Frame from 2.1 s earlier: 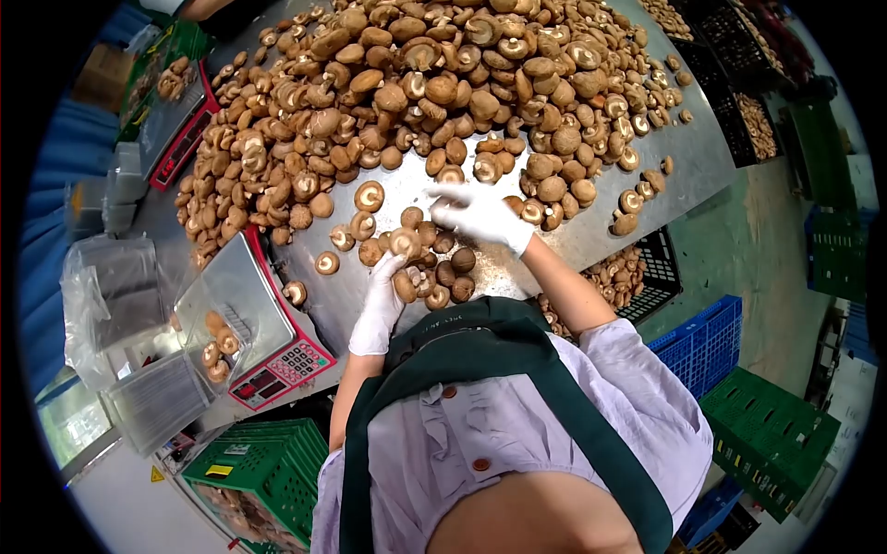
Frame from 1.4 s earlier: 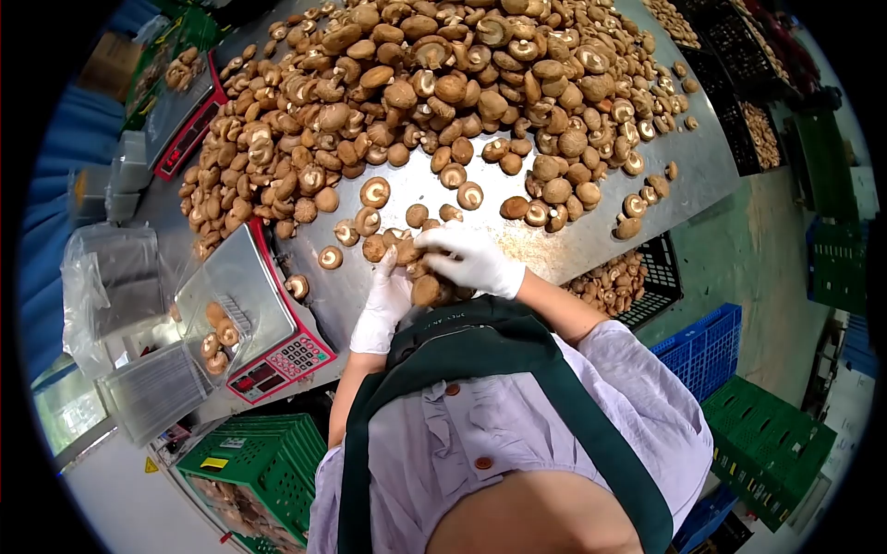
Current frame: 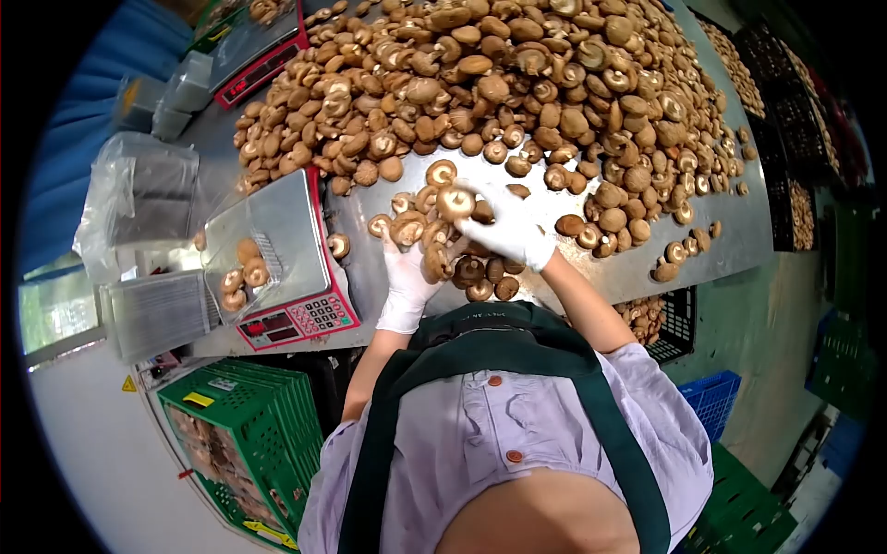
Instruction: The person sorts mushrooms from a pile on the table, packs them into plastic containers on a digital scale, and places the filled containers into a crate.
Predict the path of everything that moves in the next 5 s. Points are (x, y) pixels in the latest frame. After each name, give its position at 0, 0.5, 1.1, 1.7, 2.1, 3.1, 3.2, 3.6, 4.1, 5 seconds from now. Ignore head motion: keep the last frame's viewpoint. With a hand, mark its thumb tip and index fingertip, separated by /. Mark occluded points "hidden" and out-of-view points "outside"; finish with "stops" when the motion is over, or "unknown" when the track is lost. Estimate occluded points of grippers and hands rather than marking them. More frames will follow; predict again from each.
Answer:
handful of brown mushrooms: (424, 241) (427, 250) (213, 290) (246, 277) stops
upturned mushroom with pale underside: hidden (429, 276) (409, 309) stops
large round brown mushroom: hidden hidden hidden hidden hidden hidden (353, 146) (318, 183) (258, 244) (258, 244)
orange-brown mushroom: hidden hidden hidden hidden hidden hidden hidden (205, 264) (161, 296) (301, 277)
left hand: (379, 226)/(434, 209) (376, 240)/(417, 219) (212, 306)/(201, 272) (205, 285)/(194, 274) (186, 305)/(181, 295) (235, 291)/(219, 290) (231, 292)/(213, 279) (244, 284)/(225, 266) (230, 282)/(214, 275) (401, 307)/(401, 292)
right hand: (458, 226)/(460, 185) (439, 259)/(430, 209) (417, 283)/(412, 240) (426, 199)/(426, 183) (428, 176)/(434, 159) (347, 153)/(355, 132) (349, 159)/(350, 135) (310, 190)/(320, 166) (263, 204)/(273, 199) (415, 255)/(410, 230)

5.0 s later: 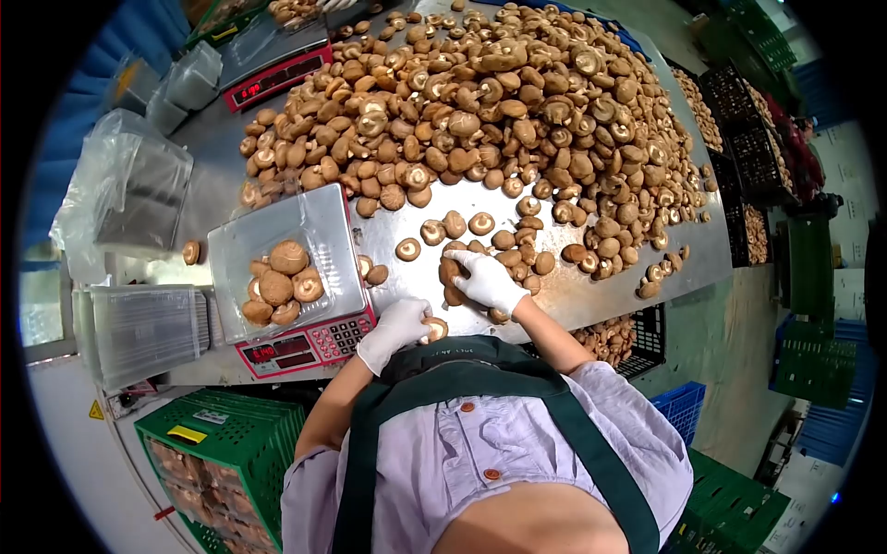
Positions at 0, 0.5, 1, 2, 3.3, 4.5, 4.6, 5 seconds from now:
upturned mushroom with pale underside: (434, 330) (434, 288) (435, 284) hidden hidden hidden hidden hidden
orange-brown mushroom: (452, 277) (495, 249) (495, 249) (495, 249) hidden hidden hidden hidden
bunch of small dark mushrooms: (516, 258) (516, 258) (516, 258) (516, 258) (516, 258) (496, 296) (504, 297) (547, 309)
left hand: (430, 328)/(428, 314) (431, 266)/(428, 251) (451, 245)/(443, 216) (455, 279)/(457, 261) (440, 291)/(410, 246) (469, 326)/(464, 271) (482, 329)/(478, 276) (536, 327)/(539, 286)
right hand: (456, 276)/(448, 253) (503, 150)/(517, 138) (545, 155)/(543, 154) (469, 212)/(474, 194) (556, 223)/(556, 219) (489, 262)/(477, 242) (502, 266)/(490, 245) (551, 274)/(539, 259)

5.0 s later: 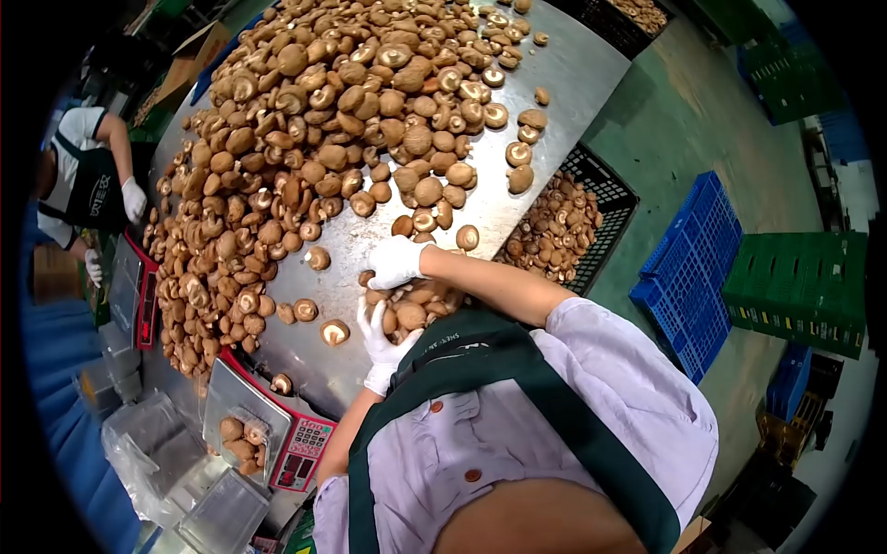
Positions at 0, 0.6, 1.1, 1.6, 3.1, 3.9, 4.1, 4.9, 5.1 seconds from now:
bunch of small dark mushrooms: (414, 305) (556, 249) (557, 235) (557, 235) hidden hidden hidden hidden hidden
round tan mushroom: hidden hidden hidden hidden (311, 338) (216, 503) (222, 476) (229, 463) (229, 463)
brown mushroom with long stem: hidden hidden hidden (571, 172) (329, 305) (237, 412) (239, 402) (234, 444) (250, 452)
large mushroom with pale underside: hidden hidden hidden hidden (293, 296) (209, 414) (212, 402) (206, 439) (223, 449)
left hand: (418, 329)/(380, 301) (536, 262)/(557, 235) (523, 227)/(526, 210) (525, 161)/(528, 141) (294, 355)/(297, 332) (215, 515)/(204, 505) (221, 488)/(207, 478) (238, 481)/(234, 462) (247, 465)/(245, 443)
right hand: (375, 286)/(365, 275) (554, 225)/(544, 205) (536, 185)/(546, 161) (586, 154)/(568, 150) (304, 289)/(300, 291) (210, 415)/(204, 402) (212, 404)/(208, 391) (214, 450)/(200, 427) (230, 458)/(213, 435)

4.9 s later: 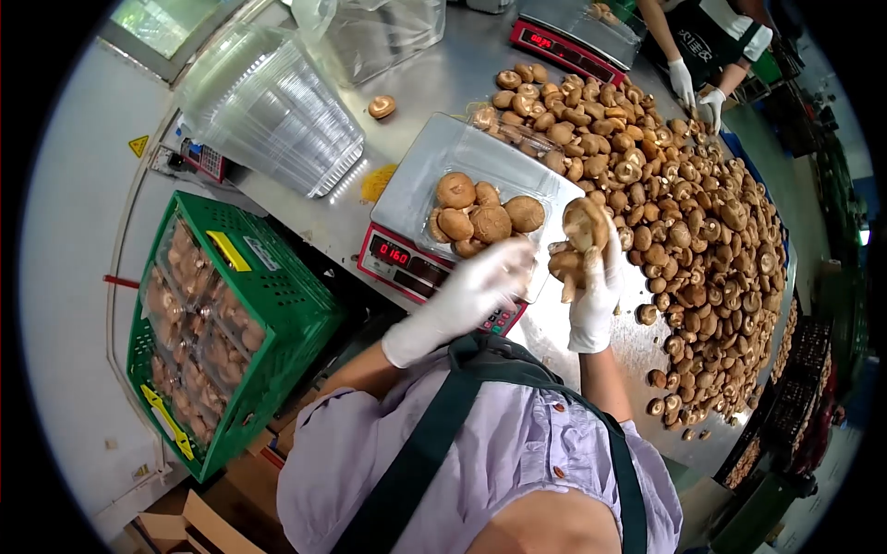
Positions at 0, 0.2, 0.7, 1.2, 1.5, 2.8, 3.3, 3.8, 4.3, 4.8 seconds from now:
clear plastic clamshell container with mushrooms: (482, 217) (482, 217) (482, 217) (482, 217) (482, 217) (480, 272) (433, 346) (326, 395) (139, 384) (148, 354)
brown mushroom with long stem: (568, 266) (548, 284) (520, 252) (517, 253) (517, 253) hidden hidden hidden hidden hidden
large mushroom with pale underside: (583, 223) (569, 251) (614, 272) hidden hidden hidden hidden hidden hidden hidden
left hand: (516, 265)/(526, 247) (551, 293)/(557, 275) (520, 277)/(531, 239) (442, 181)/(447, 156) (372, 149)/(396, 150) (420, 268)/(416, 248) (389, 355)/(347, 281) (296, 416)/(292, 349) (132, 400)/(132, 385) (135, 301)/(126, 305)
right hand: (586, 247)/(593, 212) (575, 275)/(584, 235) (607, 279)/(626, 267) (605, 254)/(612, 238) (587, 180)/(582, 168) (538, 294)/(542, 284) (497, 317)/(492, 306) (374, 393)/(364, 366) (413, 354)/(407, 345) (450, 344)/(447, 340)

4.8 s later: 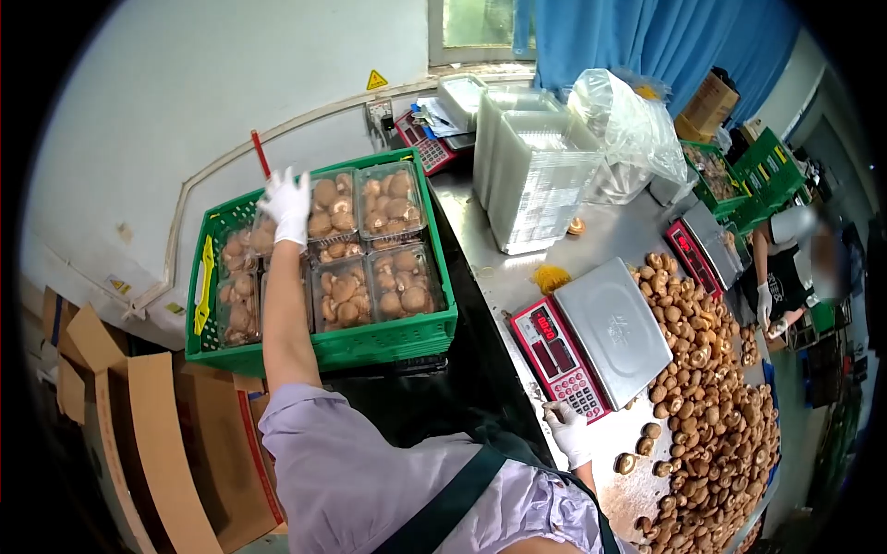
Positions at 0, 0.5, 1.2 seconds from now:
left hand: (310, 177)/(292, 170) (559, 166)/(562, 149) (550, 136)/(544, 137)
right hand: (547, 411)/(545, 408) (561, 421)/(562, 419) (569, 431)/(568, 428)

